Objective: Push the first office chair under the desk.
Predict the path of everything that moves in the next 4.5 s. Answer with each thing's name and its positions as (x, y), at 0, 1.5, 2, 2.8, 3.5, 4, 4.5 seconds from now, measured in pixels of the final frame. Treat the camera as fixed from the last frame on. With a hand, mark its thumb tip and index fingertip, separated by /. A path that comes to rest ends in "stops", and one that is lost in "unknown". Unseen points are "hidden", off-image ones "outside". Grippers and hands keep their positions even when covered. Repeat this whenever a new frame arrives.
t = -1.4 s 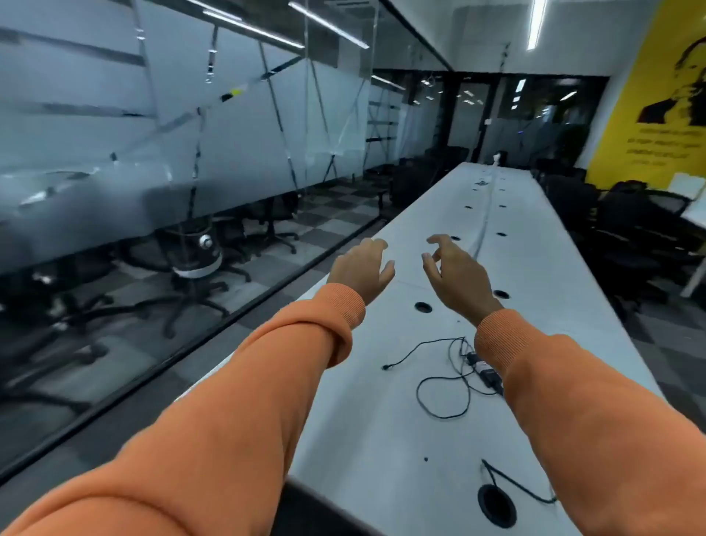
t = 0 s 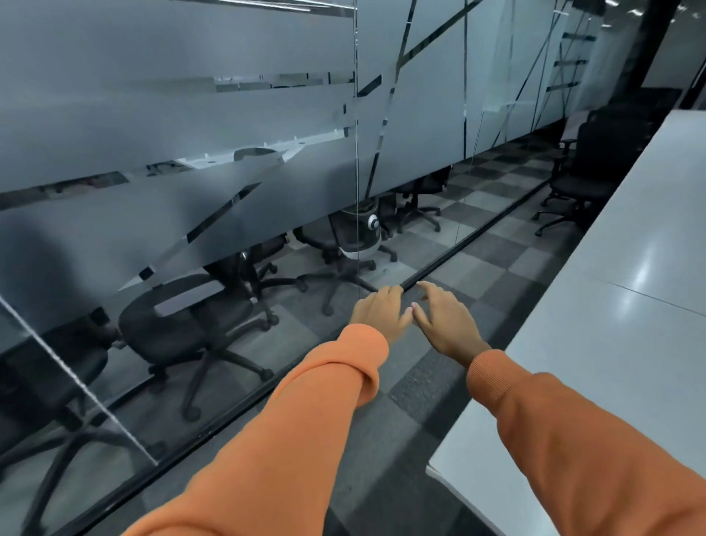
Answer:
left hand: (408, 305)/(398, 293) (459, 189)/(459, 187) (498, 165)/(499, 162) (524, 142)/(525, 141) (551, 130)/(550, 130) (557, 126)/(557, 125) (568, 125)/(568, 125)
right hand: (413, 304)/(420, 284) (466, 186)/(474, 186) (502, 170)/(509, 169) (530, 145)/(536, 144) (555, 131)/(559, 130) (560, 127)/(564, 126) (571, 125)/(574, 126)

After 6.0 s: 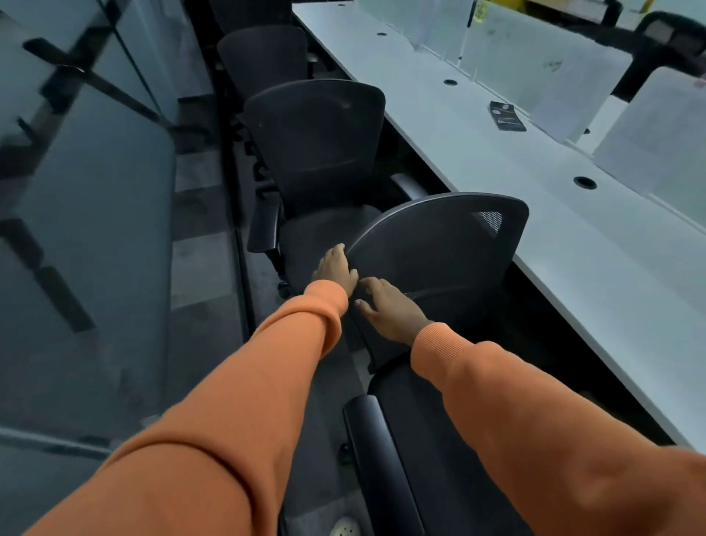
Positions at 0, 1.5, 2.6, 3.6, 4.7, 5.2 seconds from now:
black mesh-back office chair: (441, 354) (405, 397) (488, 487) outside outside outside
left hand: (352, 270)/(340, 246) outside outside unknown
right hand: (356, 301)/(361, 283) outside/(348, 531) outside outside unknown

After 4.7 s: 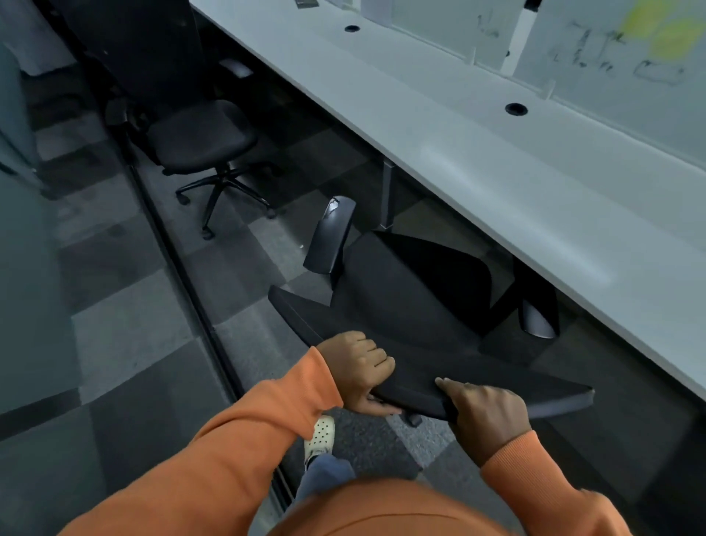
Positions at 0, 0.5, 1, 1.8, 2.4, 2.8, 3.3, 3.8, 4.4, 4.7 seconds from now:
black mesh-back office chair: (419, 326) (475, 321) (469, 310) (541, 429) outside outside outside outside hidden hidden
left hand: (405, 399)/(380, 361) (414, 352)/(404, 303) (420, 330)/(426, 293) (469, 450)/(494, 400) outside/(661, 533) outside outside outside unknown
right hand: (456, 431)/(444, 401) (420, 363)/(454, 346) (418, 344)/(462, 362) (470, 461)/(522, 499) outside outside outside unknown

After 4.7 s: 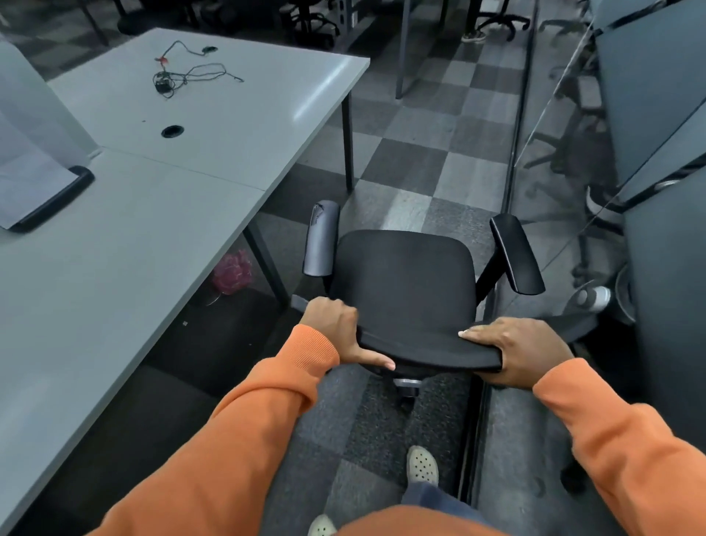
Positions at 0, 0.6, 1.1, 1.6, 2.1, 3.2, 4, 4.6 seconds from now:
black mesh-back office chair: (410, 309) (429, 238) (399, 177) (348, 134) (339, 119) (382, 83) (384, 81) (398, 68)
left hand: (394, 367)/(340, 335) (424, 291)/(375, 275) (403, 208)/(359, 211) (364, 160)/(329, 169) (351, 139)/(319, 148) (386, 108)/(363, 119) (387, 101)/(360, 117) (396, 87)/(373, 109)
right hand: (477, 370)/(461, 340) (503, 297)/(474, 270) (456, 208)/(433, 197) (411, 163)/(395, 154) (384, 137)/(369, 129) (394, 96)/(380, 96) (395, 96)/(383, 93) (403, 79)/(381, 87)

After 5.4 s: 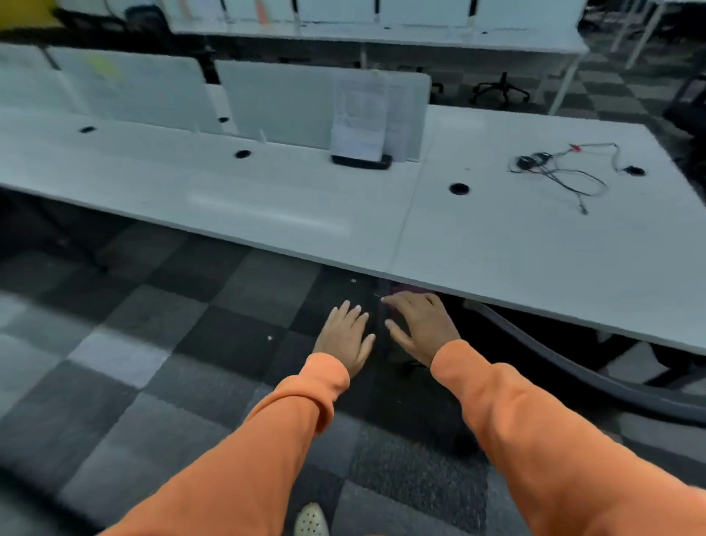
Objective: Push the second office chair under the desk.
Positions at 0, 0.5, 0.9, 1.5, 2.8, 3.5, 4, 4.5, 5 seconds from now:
left hand: (371, 331)/(364, 308) (177, 332)/(173, 315) (94, 334)/(86, 325) (16, 286)/(1, 284) outside outside outside outside outside
right hand: (389, 322)/(387, 301) (185, 321)/(187, 296) (98, 325)/(98, 303) (28, 276)/(21, 265) outside outside outside outside outside

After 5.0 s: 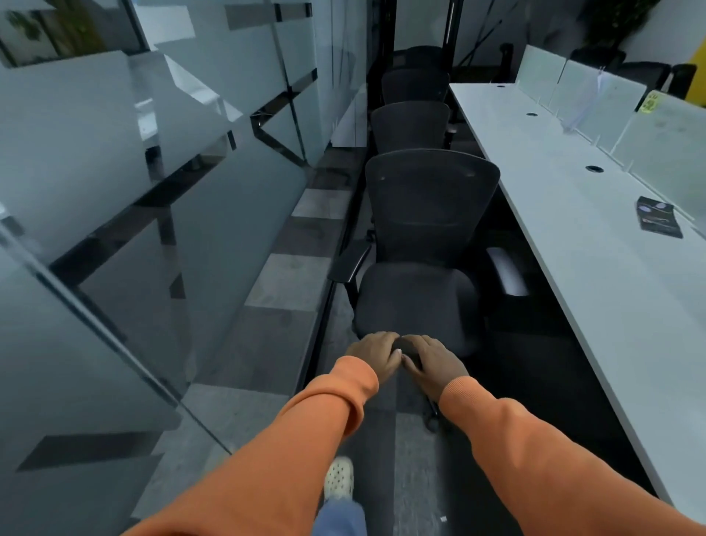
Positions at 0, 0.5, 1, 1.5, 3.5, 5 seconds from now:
black mesh-back office chair: (422, 261) (422, 261) (422, 261) (422, 261) (396, 256) (421, 299)
left hand: (398, 348)/(395, 338) (381, 260)/(381, 254) (381, 229)/(383, 224) (372, 202)/(377, 199) (330, 224)/(324, 230) (418, 289)/(404, 268)
right hand: (400, 354)/(402, 337) (381, 265)/(386, 254) (387, 241)/(388, 225) (383, 208)/(385, 198) (335, 232)/(331, 230) (424, 292)/(427, 277)

